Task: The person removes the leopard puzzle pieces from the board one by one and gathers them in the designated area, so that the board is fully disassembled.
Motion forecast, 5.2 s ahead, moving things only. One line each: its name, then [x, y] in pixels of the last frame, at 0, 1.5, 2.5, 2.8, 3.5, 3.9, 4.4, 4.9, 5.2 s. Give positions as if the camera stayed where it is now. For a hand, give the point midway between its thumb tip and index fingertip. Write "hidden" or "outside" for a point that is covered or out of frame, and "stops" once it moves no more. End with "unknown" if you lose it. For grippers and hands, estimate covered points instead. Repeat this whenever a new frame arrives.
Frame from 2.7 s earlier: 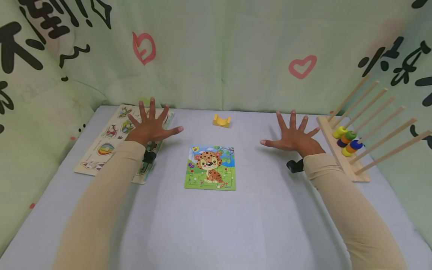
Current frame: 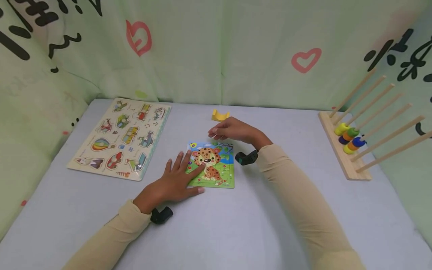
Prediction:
blue corner puzzle piece with leopard ear: [196, 150] [196, 150] [196, 147] [195, 148] [198, 145] [212, 137] [234, 135] [248, 140] [247, 142]
left hand: [210, 175] [216, 167] [217, 164] unknown
right hand: [218, 133] [206, 139] [203, 138] [203, 137] [203, 140] [217, 131] [238, 128] [251, 132] [252, 135]

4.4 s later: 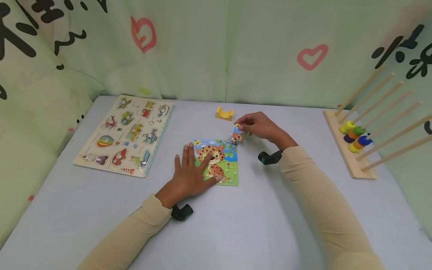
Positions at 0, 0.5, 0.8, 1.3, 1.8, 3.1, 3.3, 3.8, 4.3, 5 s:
blue corner puzzle piece with leopard ear: [238, 133] [251, 138] [251, 140] [251, 141] [252, 141] [252, 145] [252, 145] [252, 145] [252, 145] hidden
right hand: [242, 126] [255, 130] [255, 133] [254, 135] [255, 134] [224, 136] [222, 137] stops

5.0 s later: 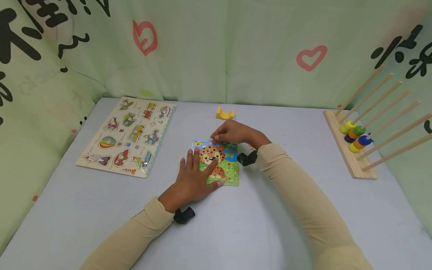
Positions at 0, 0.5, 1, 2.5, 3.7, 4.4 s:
puzzle piece with leopard forehead: [215, 147] [215, 147] [215, 147] [214, 149] [214, 146] [231, 138]
right hand: [220, 138] [214, 140] [212, 142] [209, 143] [217, 140] [233, 132]

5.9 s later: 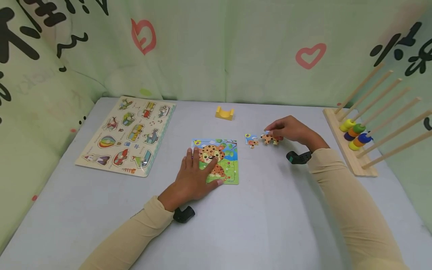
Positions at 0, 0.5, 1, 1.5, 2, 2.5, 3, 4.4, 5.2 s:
right hand: [273, 132] [276, 135] [276, 136] [276, 135] [277, 131] [275, 126] [257, 126] [232, 138] [230, 138]

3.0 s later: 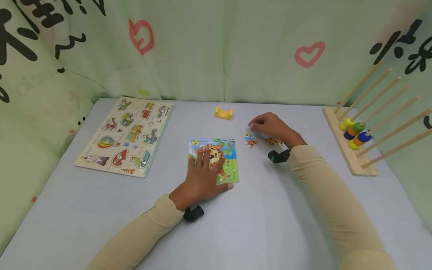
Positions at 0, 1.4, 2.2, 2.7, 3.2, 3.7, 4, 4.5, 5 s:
blue corner puzzle piece with green leaves: [229, 146] [229, 146] [229, 146] [229, 146] [229, 146] [232, 146] [239, 145] [250, 144] [269, 138]
right hand: [256, 126] [231, 137] [229, 138] [227, 137] [228, 140] [232, 139] [239, 138] [252, 136] [270, 129]

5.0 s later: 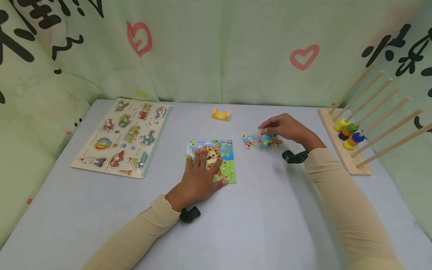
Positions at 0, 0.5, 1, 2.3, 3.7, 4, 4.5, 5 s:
blue corner puzzle piece with green leaves: [266, 139] [284, 140] [296, 142] [294, 144] stops
right hand: [267, 130] [285, 131] [295, 135] [293, 137] [277, 121] [264, 122] [239, 128] [222, 135]

